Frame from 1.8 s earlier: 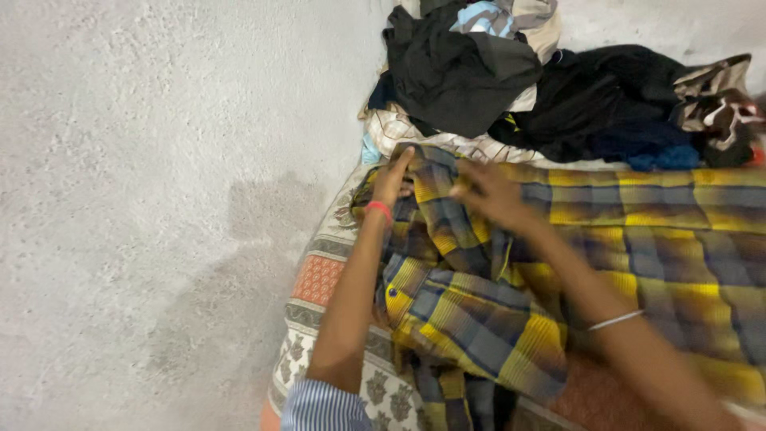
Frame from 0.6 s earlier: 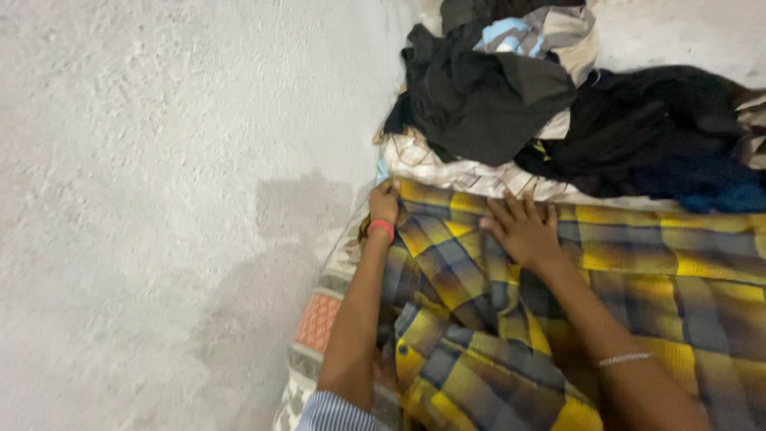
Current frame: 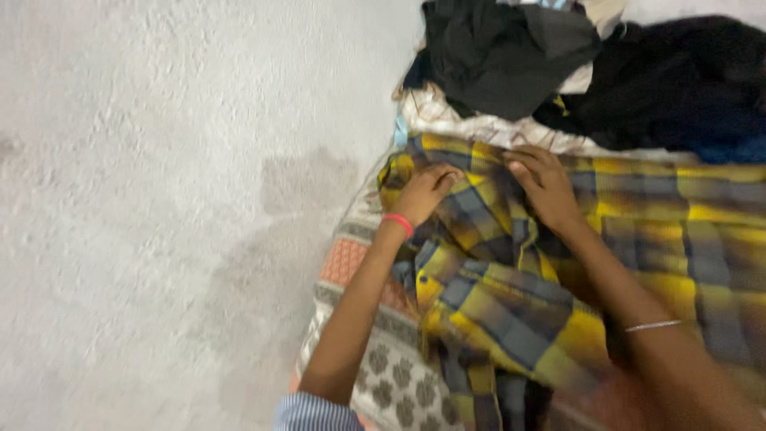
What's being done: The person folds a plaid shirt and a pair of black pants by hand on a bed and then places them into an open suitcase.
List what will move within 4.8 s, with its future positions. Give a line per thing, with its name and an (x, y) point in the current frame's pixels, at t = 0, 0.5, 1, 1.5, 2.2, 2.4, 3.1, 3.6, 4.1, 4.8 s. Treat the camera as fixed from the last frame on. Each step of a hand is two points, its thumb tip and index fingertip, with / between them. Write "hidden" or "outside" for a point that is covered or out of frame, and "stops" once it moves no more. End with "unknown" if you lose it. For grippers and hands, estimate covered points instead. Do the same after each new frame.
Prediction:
yellow and gray plaid shirt: (598, 257) (614, 266) (648, 287) (618, 282) (652, 279) (645, 272) (622, 260) (622, 270) (618, 272) (656, 285)
left hand: (449, 175)/(453, 171) (437, 236)/(448, 218) (466, 217)/(456, 202) (494, 170)/(491, 156) (546, 218)/(540, 203) (502, 184)/(503, 169) (473, 175)/(472, 155) (584, 260)/(563, 199) (611, 245)/(596, 195) (659, 305)/(641, 278)
right hand: (513, 169)/(510, 158) (663, 144)/(651, 150) outside outside (607, 234)/(593, 237) (559, 201)/(559, 209) (584, 253)/(567, 252) (669, 275)/(658, 256) outside outside

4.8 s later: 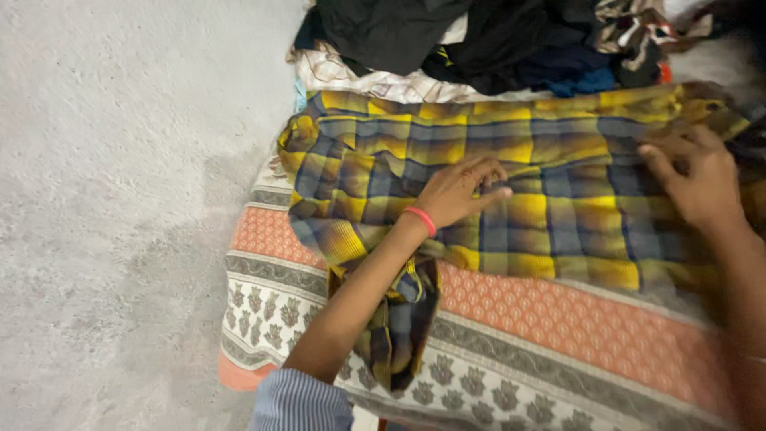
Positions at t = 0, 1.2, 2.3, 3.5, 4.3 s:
yellow and gray plaid shirt: (515, 186) (500, 152) (486, 154) (438, 141) (445, 140)
left hand: (509, 197)/(500, 180) (420, 136)/(414, 134) (395, 136)/(391, 123) (303, 163)/(296, 144) (265, 130)/(262, 120)
right hand: (646, 156)/(652, 148) (750, 130)/outside (466, 223)/(402, 200) (362, 148)/(371, 131) (360, 164)/(360, 147)

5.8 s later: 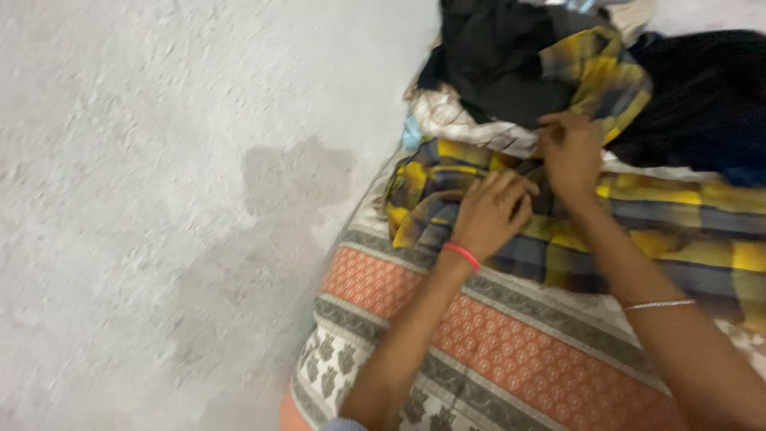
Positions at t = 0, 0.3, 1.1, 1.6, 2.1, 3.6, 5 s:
yellow and gray plaid shirt: (586, 233) (616, 250) (649, 257) (654, 263) (690, 267) outside outside
left hand: (528, 201)/(531, 192) (555, 240)/(555, 221) (524, 241)/(507, 242) (517, 243)/(503, 241) (468, 217)/(477, 217) outside outside/(753, 253)
right hand: (543, 136)/(547, 123) (617, 127)/(627, 128) outside outside (703, 239)/(757, 201) outside outside

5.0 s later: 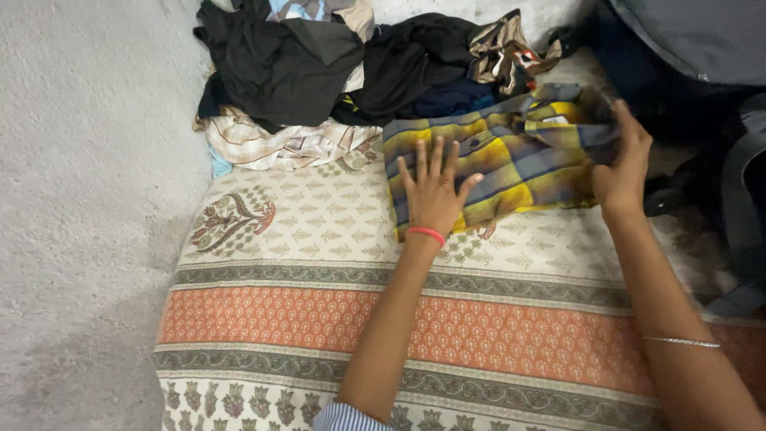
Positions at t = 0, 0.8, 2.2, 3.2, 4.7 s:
yellow and gray plaid shirt: (503, 162) (504, 159) (502, 160) (494, 156) (527, 60)
left hand: (480, 179)/(454, 143) (451, 168)/(430, 141) (427, 130)/(418, 116) (480, 202)/(484, 190) (435, 43)/(440, 41)
right hand: (590, 171)/(618, 113) (461, 140)/(473, 117) (467, 144)/(477, 120) (505, 203)/(490, 224) (612, 1)/(596, 10)

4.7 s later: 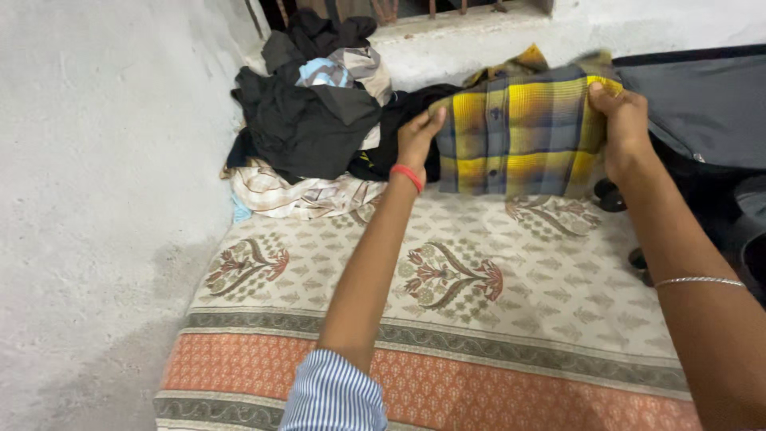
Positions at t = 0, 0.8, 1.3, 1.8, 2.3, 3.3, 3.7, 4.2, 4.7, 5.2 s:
yellow and gray plaid shirt: (523, 132) (499, 240) (482, 235) (477, 231) (470, 231) (480, 228) (494, 226) (603, 195) outside outside
left hand: (443, 113)/(447, 110) (438, 236)/(418, 210) (465, 230)/(440, 198) (459, 229)/(446, 214) (456, 227)/(444, 213) (444, 222)/(441, 211) (441, 216)/(415, 207) (501, 163)/(518, 163) outside outside
right hand: (593, 90)/(581, 96) (560, 243)/(569, 207) (516, 229)/(531, 207) (489, 227)/(492, 206) (450, 186)/(443, 181) (498, 169)/(501, 157) (545, 210)/(578, 197) (674, 166)/(663, 166) outside outside

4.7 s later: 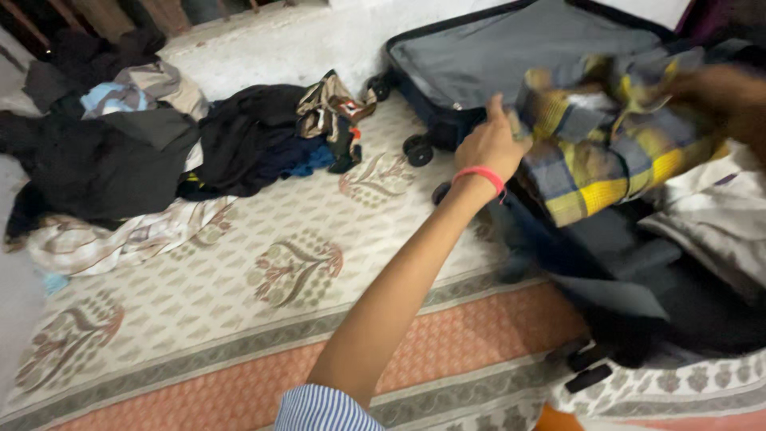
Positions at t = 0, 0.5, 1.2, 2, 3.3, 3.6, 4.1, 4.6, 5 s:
yellow and gray plaid shirt: (610, 134) (601, 158) (602, 149) (604, 146) (590, 174) (590, 174) (590, 174) hidden hidden
left hand: (530, 142)/(490, 95) (521, 162)/(515, 161) (636, 197)/(631, 120) (623, 218)/(610, 128) (606, 193)/(598, 118) (515, 156)/(514, 87) (305, 201)/(278, 157) (259, 229)/(227, 197) (250, 225)/(219, 198)
right hand: (649, 104)/(640, 111) (611, 131)/(609, 132) (620, 149)/(609, 122) (612, 150)/(607, 115) (603, 191)/(602, 133) (519, 152)/(510, 98) (304, 198)/(286, 158) (250, 189)/(235, 163) (217, 160)/(206, 121)

